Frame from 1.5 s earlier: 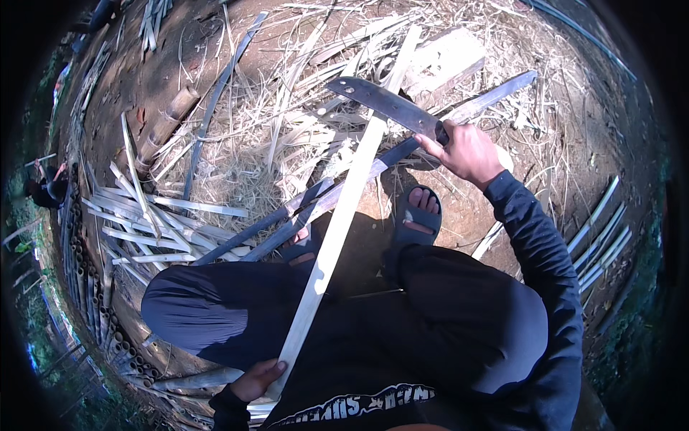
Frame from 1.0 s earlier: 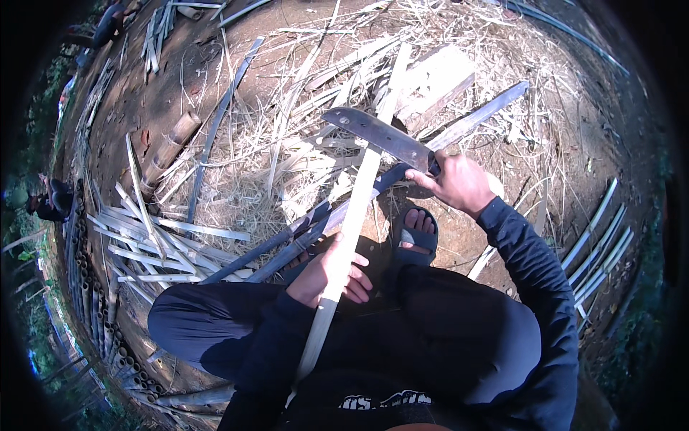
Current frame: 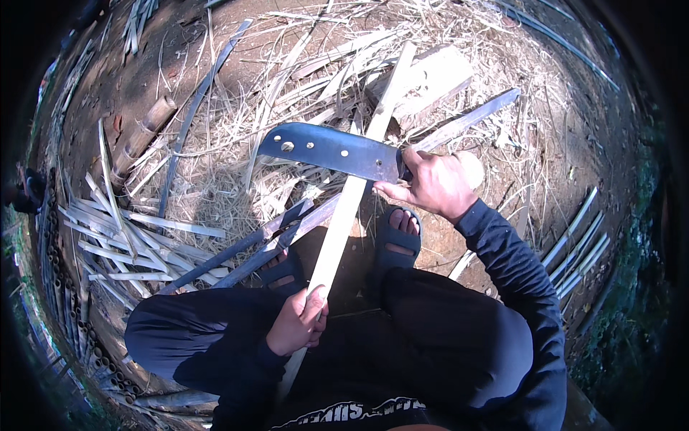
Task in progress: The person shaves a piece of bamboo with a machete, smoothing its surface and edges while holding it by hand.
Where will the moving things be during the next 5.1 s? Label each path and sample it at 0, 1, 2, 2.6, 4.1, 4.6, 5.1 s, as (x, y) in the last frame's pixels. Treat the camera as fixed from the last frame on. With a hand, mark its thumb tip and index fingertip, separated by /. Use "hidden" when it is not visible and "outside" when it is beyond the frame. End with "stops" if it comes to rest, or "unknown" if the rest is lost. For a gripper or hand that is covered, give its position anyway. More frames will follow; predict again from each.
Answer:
machete with holes in the blade: (357, 156) (407, 114) (393, 146) (387, 141) (407, 120) (369, 156) (344, 243)
flat bamboo strip with dark outer skin: (344, 215) (364, 205) (363, 216) (357, 212) (373, 207) (355, 210) (359, 206)
left hand: (324, 290)/(326, 310) (335, 275)/(335, 296) (330, 287)/(336, 313) (328, 286)/(333, 314) (338, 235)/(360, 272) (327, 293)/(329, 316) (345, 267)/(347, 260)
right hand: (382, 188)/(418, 167) (429, 139)/(455, 139) (415, 185)/(443, 168) (432, 139)/(455, 132) (377, 179)/(392, 180) (406, 205)/(417, 195) (389, 260)/(400, 233)

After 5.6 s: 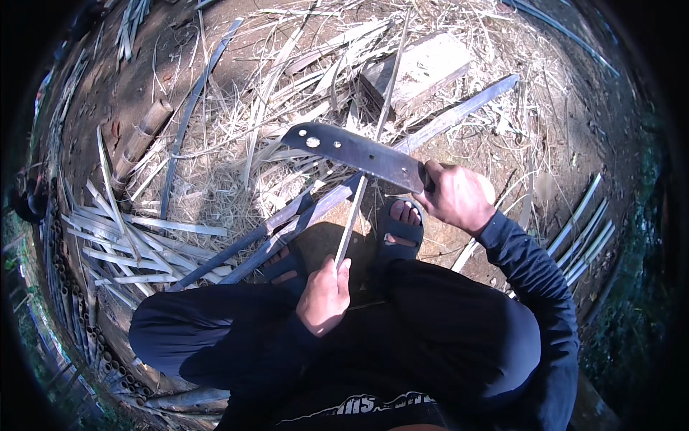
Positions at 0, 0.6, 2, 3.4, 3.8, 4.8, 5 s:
machete with holes in the blade: (377, 159) (373, 158) (443, 98) (435, 77) (464, 72) (382, 157) (382, 138)
flat bamboo strip with dark outer skin: (357, 199) (346, 207) (375, 196) (372, 190) (375, 190) (356, 200) (351, 193)
left hand: (350, 263)/(340, 269) (331, 280)/(326, 286) (311, 337)/(307, 343) (310, 338)/(305, 345) (313, 339)/(305, 348) (328, 287)/(317, 291) (321, 292)/(311, 297)
right hand: (419, 196)/(434, 179) (421, 182)/(431, 168) (464, 147)/(473, 145) (465, 108)/(477, 108) (477, 105)/(489, 115) (431, 178)/(439, 165) (428, 173)/(435, 159)

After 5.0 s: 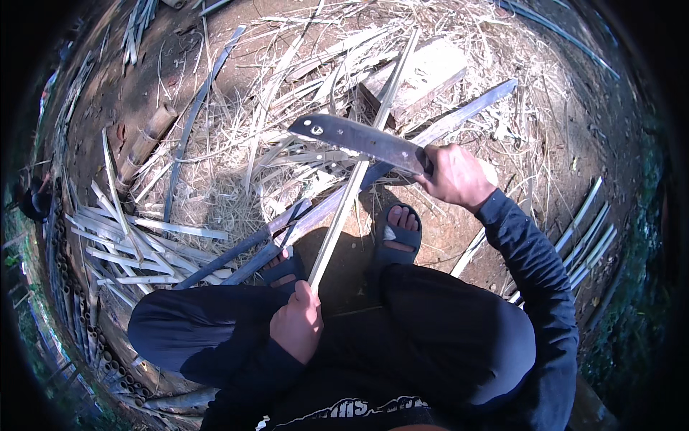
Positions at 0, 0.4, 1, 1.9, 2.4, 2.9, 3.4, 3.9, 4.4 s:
machete with holes in the blade: (379, 144) (378, 154) (462, 69) (429, 93) (393, 106) (446, 63) (401, 126) (342, 265) (349, 216)
left hand: (318, 294)/(307, 299) (305, 320)/(293, 324) (294, 345)/(285, 350) (292, 338)/(281, 344) (290, 333)/(280, 340) (288, 342)/(277, 349) (289, 326)/(297, 342) (338, 290)/(340, 283) (344, 288)/(330, 282)
right hand: (424, 179)/(431, 164) (425, 172)/(432, 159) (475, 99)/(492, 108) (452, 133)/(461, 135) (438, 125)/(448, 125) (460, 97)/(474, 104) (427, 173)/(439, 172) (388, 251)/(387, 237) (398, 220)/(402, 202)

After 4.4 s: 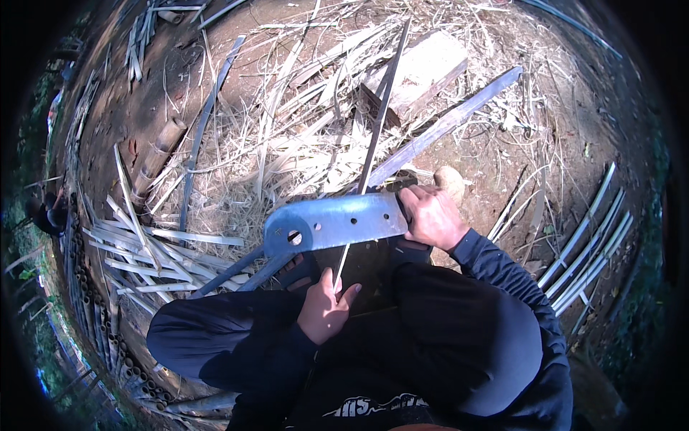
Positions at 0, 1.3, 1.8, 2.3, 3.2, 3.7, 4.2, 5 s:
machete with holes in the blade: (357, 218) (369, 203) (376, 171) (385, 147) (441, 62) (365, 250) (407, 128) (416, 120)
flat bamboo strip with dark outer skin: (363, 189) (367, 177) (359, 200) (364, 206) (364, 201) (379, 200) (386, 191) (388, 181)
left hand: (356, 290)/(342, 284) (330, 319)/(321, 313) (330, 346)/(316, 347) (317, 363)/(309, 360) (318, 357)/(305, 356) (330, 326)/(309, 325) (363, 265)/(336, 268) (362, 265)/(338, 267)
right hand: (407, 218)/(410, 200) (418, 207)/(416, 178) (432, 174)/(435, 159) (434, 162)/(441, 153) (459, 101)/(474, 109) (423, 245)/(424, 224) (444, 172)/(452, 159) (457, 159)/(465, 155)

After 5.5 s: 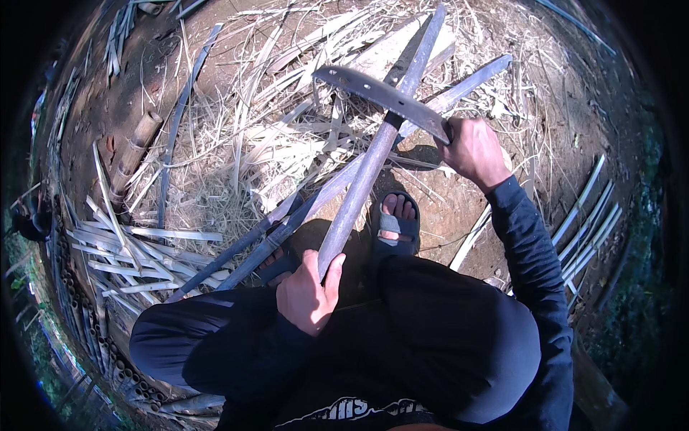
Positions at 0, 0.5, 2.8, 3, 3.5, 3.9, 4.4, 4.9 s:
machete with holes in the blade: (398, 102) (383, 164) (435, 167) (435, 167) (435, 167) (434, 153) (421, 139) (380, 105)
flat bamboo strip with dark outer skin: (366, 177) (341, 189) (158, 129) (179, 212) (324, 216) (344, 210) (342, 219) (335, 216)
left hand: (342, 259)/(319, 265) (329, 260)/(309, 267) (165, 238)/(167, 227) (113, 341)/(53, 331) (313, 246)/(319, 268) (351, 178)/(344, 184) (344, 243)/(324, 240) (336, 246)/(326, 247)
right hand: (440, 139)/(448, 133) (435, 170)/(445, 162) (366, 170)/(390, 183) (392, 159)/(427, 158) (459, 86)/(464, 83) (432, 197)/(450, 166) (427, 193)/(434, 164) (430, 138)/(416, 100)

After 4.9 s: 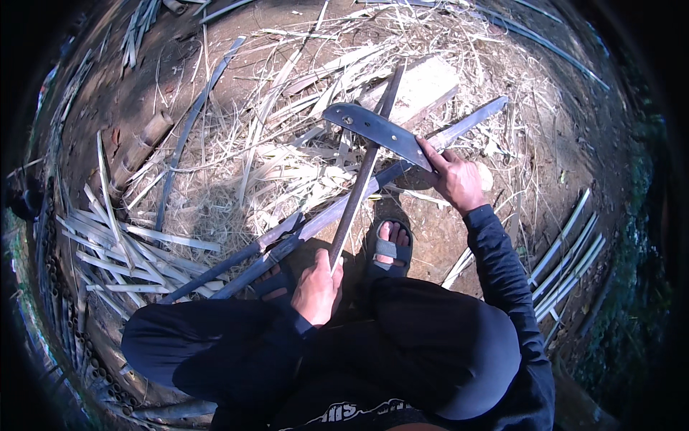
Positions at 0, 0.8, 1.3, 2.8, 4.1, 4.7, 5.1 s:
machete with holes in the blade: (394, 138) (369, 193) (401, 131) (432, 190) (410, 258) stops
flat bamboo strip with dark outer skin: (340, 235) (347, 236) (348, 235) (109, 212) (166, 146) (122, 152) (95, 195)
left hand: (339, 263)/(329, 263) (345, 278)/(335, 269) (335, 285)/(327, 269) (101, 180)/(116, 178) (105, 101)/(112, 102) (93, 111)/(103, 107) (68, 153)/(77, 159)
right hand: (433, 172)/(424, 137) (410, 227)/(398, 188) (433, 176)/(423, 138) (443, 182)/(449, 165) unknown

